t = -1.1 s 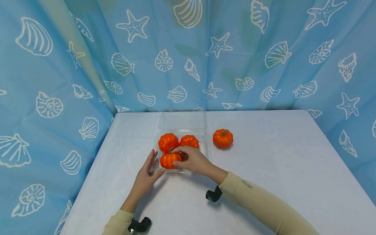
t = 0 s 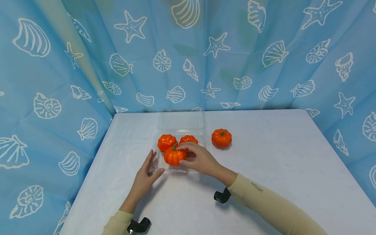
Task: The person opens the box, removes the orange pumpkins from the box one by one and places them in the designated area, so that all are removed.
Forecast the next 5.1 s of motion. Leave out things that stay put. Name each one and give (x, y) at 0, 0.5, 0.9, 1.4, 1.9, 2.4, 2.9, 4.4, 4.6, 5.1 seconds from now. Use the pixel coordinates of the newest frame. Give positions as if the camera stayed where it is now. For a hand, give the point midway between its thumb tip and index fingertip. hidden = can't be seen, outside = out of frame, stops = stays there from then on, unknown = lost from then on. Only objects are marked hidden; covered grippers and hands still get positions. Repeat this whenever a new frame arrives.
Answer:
small orange pumpkin: (175, 156) (184, 154) (192, 152) (205, 148) (226, 141) (241, 139) stops
right hand: (182, 155) (190, 153) (198, 151) (210, 148) (231, 143) (245, 141) (249, 141) (247, 140) (244, 140) (226, 139)

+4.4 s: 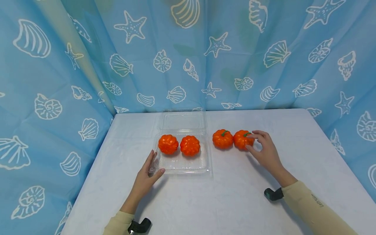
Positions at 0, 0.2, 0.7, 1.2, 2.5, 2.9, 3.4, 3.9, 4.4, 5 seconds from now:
small orange pumpkin: (190, 146) (190, 146) (190, 146) (190, 146) (188, 148) (188, 149) (188, 150) (188, 151) (190, 153) (191, 154)
right hand: (248, 141) (245, 140) (227, 140) (206, 140) (185, 145) (186, 146) (186, 147) (188, 148) (190, 149) (190, 150)

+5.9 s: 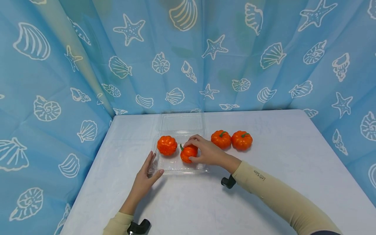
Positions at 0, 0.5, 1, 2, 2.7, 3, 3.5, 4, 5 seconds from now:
small orange pumpkin: (189, 153) (189, 152) (191, 147) (205, 144) (221, 148) (223, 152) stops
right hand: (190, 152) (191, 151) (193, 146) (211, 144) (226, 148) (228, 152) (229, 155) (230, 156) (226, 147)

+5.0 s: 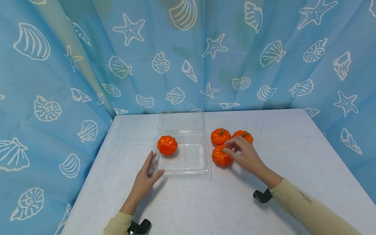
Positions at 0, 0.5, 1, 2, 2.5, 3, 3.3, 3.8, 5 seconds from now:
small orange pumpkin: (167, 146) (167, 146) (167, 146) (167, 146) (167, 146) (167, 146) (168, 148) (169, 151) (172, 152)
right hand: (226, 147) (216, 137) (200, 133) (180, 134) (173, 136) (172, 140) (173, 144) (173, 147) (175, 151)

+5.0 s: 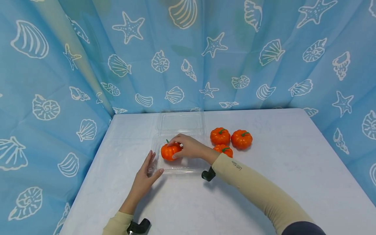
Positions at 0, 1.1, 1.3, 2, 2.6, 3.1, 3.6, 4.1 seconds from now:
small orange pumpkin: (171, 151) (177, 152) (179, 151) (191, 146) (206, 140) (221, 139) (238, 140) (245, 151)
right hand: (174, 150) (180, 152) (182, 152) (194, 147) (209, 142) (225, 141) (241, 142) (247, 153)

